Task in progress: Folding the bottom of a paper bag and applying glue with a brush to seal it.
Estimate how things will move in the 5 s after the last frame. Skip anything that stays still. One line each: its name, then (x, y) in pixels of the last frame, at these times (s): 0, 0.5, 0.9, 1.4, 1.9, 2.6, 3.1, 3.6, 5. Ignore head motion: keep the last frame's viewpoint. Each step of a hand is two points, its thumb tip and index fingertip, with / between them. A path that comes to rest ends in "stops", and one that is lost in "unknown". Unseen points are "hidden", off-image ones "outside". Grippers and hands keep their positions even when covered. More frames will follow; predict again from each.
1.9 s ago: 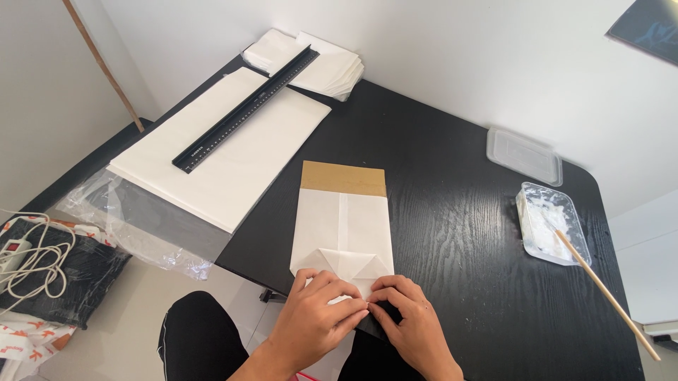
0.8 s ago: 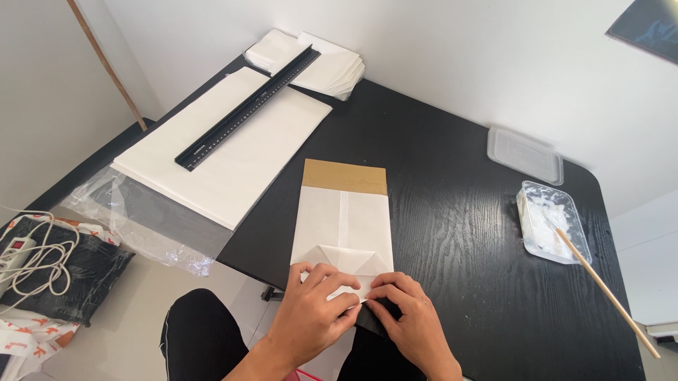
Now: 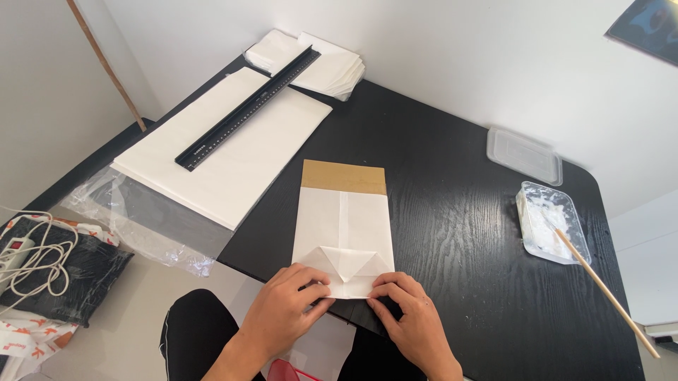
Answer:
left hand: (330, 297)/(325, 299) (327, 293)/(321, 295) (328, 291)/(320, 292) (335, 288)/(339, 278) (352, 270)/(355, 244) (348, 257)/(348, 241) (350, 257)/(347, 235) (347, 257)/(348, 237) (334, 285)/(334, 283)
right hand: (370, 301)/(371, 299) (372, 295)/(372, 296) (369, 291)/(374, 297) (370, 288)/(375, 293) (369, 286)/(375, 292) (351, 307)/(359, 274) (326, 338)/(352, 281) (347, 325)/(375, 277) (540, 300)/(564, 302)

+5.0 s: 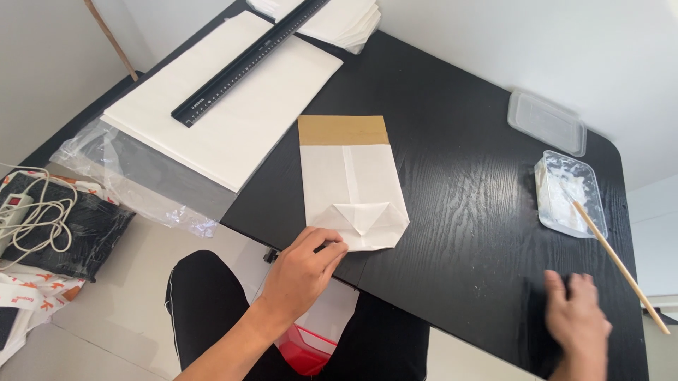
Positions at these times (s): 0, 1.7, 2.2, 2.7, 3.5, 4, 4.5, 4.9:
wooden-handled glue brush: (615, 259) (617, 183) (539, 236) (494, 269) (496, 267) stops
left hand: (342, 253)/(343, 250) (343, 236)/(342, 238) (348, 243)/(345, 244) (356, 248)/(360, 227) (382, 269)/(377, 242) (369, 273)/(368, 248) (364, 269)/(351, 267) (361, 281)/(332, 263)
right hand: (549, 273)/(573, 275) (674, 223)/(658, 212) (577, 248)/(569, 241) (517, 275)/(507, 273) (525, 278)/(514, 271) stops

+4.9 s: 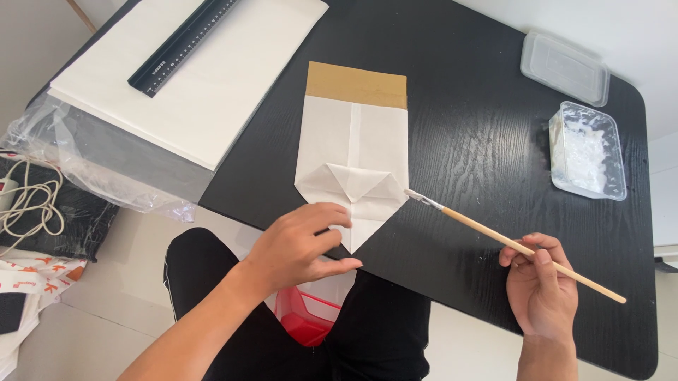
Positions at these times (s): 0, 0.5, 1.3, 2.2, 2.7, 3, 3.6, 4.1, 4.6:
wooden-handled glue brush: (516, 246) (541, 254) (552, 254) (518, 261) (510, 261) (514, 260) (511, 267) (519, 268) (499, 239)
left hand: (360, 265)/(327, 247) (357, 242)/(356, 218) (358, 223)/(363, 216) (361, 229)/(357, 222) (361, 229)/(357, 218) (361, 229)/(356, 219) (361, 229)/(357, 218) (361, 229)/(355, 216) (352, 228)/(340, 189)
right hand: (540, 251)/(525, 242) (530, 256)/(531, 245) (569, 264)/(560, 254) (526, 262)/(513, 254) (515, 259)/(503, 255) (516, 258)/(504, 251) (512, 266)/(499, 259) (521, 268)/(510, 261) (483, 234)/(469, 230)

